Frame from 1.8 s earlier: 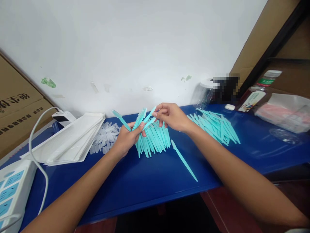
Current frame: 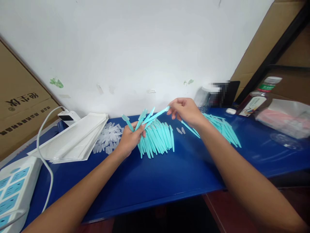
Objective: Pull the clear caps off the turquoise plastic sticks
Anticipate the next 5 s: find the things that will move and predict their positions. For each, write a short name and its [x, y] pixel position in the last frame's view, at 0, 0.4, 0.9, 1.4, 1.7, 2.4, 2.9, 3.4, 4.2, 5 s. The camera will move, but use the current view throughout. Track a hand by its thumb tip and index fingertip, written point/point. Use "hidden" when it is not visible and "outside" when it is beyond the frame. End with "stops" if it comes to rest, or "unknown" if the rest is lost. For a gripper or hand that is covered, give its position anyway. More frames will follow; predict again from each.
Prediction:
bunch of turquoise plastic sticks: [141, 122] [140, 122] [142, 123] [144, 123] [144, 123] [147, 125] [149, 129] [148, 127] [146, 126] [133, 117]
single turquoise plastic stick: [157, 115] [156, 119] [152, 124] hidden hidden hidden hidden hidden hidden hidden
left hand: [147, 123]/[144, 135] [144, 121]/[143, 134] [145, 122]/[143, 135] [146, 124]/[143, 136] [147, 123]/[142, 133] [149, 126]/[144, 137] [156, 131]/[148, 138] [153, 130]/[146, 138] [150, 127]/[145, 137] [139, 118]/[135, 127]
right hand: [169, 105]/[171, 108] [167, 109]/[169, 112] [158, 115]/[161, 121] [154, 114]/[157, 120] [154, 115]/[158, 121] [176, 127]/[180, 127] [164, 116]/[167, 122] [167, 114]/[170, 118] [176, 126]/[179, 126] [173, 128]/[178, 125]

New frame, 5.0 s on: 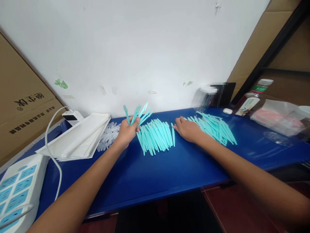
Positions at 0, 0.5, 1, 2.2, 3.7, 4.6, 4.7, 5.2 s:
small bundle of turquoise sticks: hidden hidden hidden hidden [161, 122] [167, 134] stops
handful of clear caps: [176, 127] hidden hidden [115, 126] hidden hidden hidden hidden
left hand: [141, 117]/[137, 126] [137, 115]/[135, 122] [135, 114]/[133, 121] unknown
right hand: [173, 127]/[177, 125] [175, 127]/[179, 126] [175, 129]/[179, 128] [115, 121]/[112, 123] [156, 121]/[164, 123] [156, 132]/[165, 129] [157, 132]/[165, 129] [162, 129]/[165, 127]

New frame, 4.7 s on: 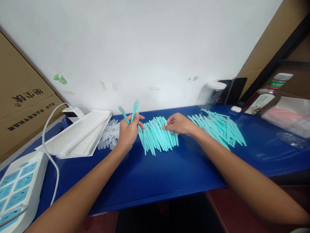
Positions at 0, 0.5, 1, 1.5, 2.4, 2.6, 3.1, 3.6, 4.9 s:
bunch of turquoise plastic sticks: [132, 115] [133, 115] [145, 123] [147, 124] [150, 126] [150, 126] [148, 122] [150, 122] [155, 128]
left hand: [140, 111]/[143, 119] [142, 112]/[145, 119] [156, 123]/[161, 131] [154, 121]/[162, 128] [154, 122]/[162, 131] [154, 122]/[161, 131] [155, 122]/[158, 131] [155, 122]/[153, 140] [160, 128]/[155, 147]
right hand: [159, 131]/[168, 127] [164, 128]/[167, 125] [159, 109]/[159, 116] [158, 115]/[158, 115] [162, 113]/[160, 112] [162, 114]/[161, 112] [161, 115]/[161, 115] [159, 115]/[162, 119] [165, 118]/[168, 121]

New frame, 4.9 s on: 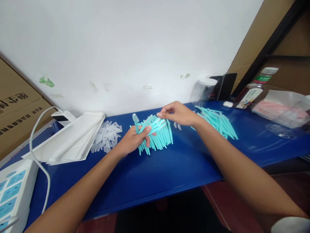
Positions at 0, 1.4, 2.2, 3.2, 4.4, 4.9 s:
bunch of turquoise plastic sticks: [148, 127] [150, 128] [150, 127] [150, 127] [154, 126] [148, 120]
left hand: [153, 127]/[149, 147] [155, 129]/[150, 149] [154, 129]/[158, 140] [153, 125]/[155, 136] [154, 128]/[157, 138] [146, 119]/[150, 130]
right hand: [157, 117]/[161, 120] [157, 112]/[158, 114] [161, 115]/[161, 118] [174, 118]/[175, 119] [163, 99]/[167, 105] [160, 104]/[162, 110]

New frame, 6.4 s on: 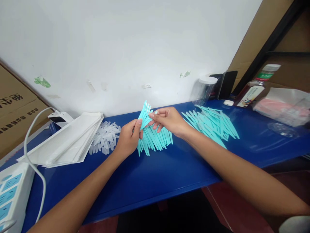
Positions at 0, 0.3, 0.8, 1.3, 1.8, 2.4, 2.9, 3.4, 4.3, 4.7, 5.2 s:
bunch of turquoise plastic sticks: [144, 117] [144, 117] [141, 116] [142, 116] [142, 116] [143, 116] [142, 116] [141, 115] [104, 101] [115, 103] [122, 105]
handful of clear caps: [176, 125] [176, 125] [176, 125] [176, 125] [174, 125] hidden hidden hidden [111, 138] hidden hidden
left hand: [142, 120]/[141, 135] [142, 120]/[139, 134] [139, 119]/[142, 128] [140, 120]/[141, 130] [140, 120]/[143, 127] [141, 120]/[142, 129] [139, 120]/[142, 128] [138, 119]/[141, 127] [99, 103]/[111, 109] [111, 107]/[120, 113] [118, 109]/[126, 116]
right hand: [146, 116]/[152, 121] [148, 112]/[151, 121] [160, 101]/[160, 110] [174, 121]/[179, 125] [172, 121]/[178, 117] [176, 121]/[175, 117] [174, 117]/[174, 116] [179, 116]/[180, 109] [115, 140]/[115, 135] [165, 115]/[168, 115] [170, 120]/[174, 117]

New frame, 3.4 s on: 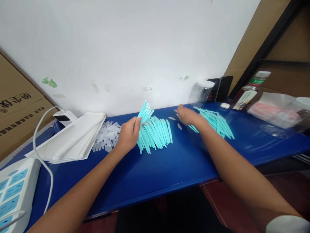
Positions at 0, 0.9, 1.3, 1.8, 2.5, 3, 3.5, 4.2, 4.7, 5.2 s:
bunch of turquoise plastic sticks: [143, 115] [108, 101] [119, 103] [125, 106] [127, 106] [103, 102] [126, 110] [142, 112] stops
left hand: [141, 118]/[143, 126] [105, 103]/[115, 109] [115, 107]/[123, 113] [122, 109]/[128, 116] [124, 109]/[130, 116] [99, 104]/[110, 110] [123, 110]/[130, 119] [138, 117]/[142, 133] [143, 120]/[148, 130] [143, 122]/[144, 130]
right hand: [178, 117]/[179, 111] [118, 139]/[117, 134] [165, 116]/[168, 116] [170, 120]/[174, 118] [178, 122]/[176, 120] [129, 129]/[129, 129] [139, 112]/[140, 120] [141, 116]/[143, 126] [141, 116]/[141, 126] [140, 115]/[144, 123]

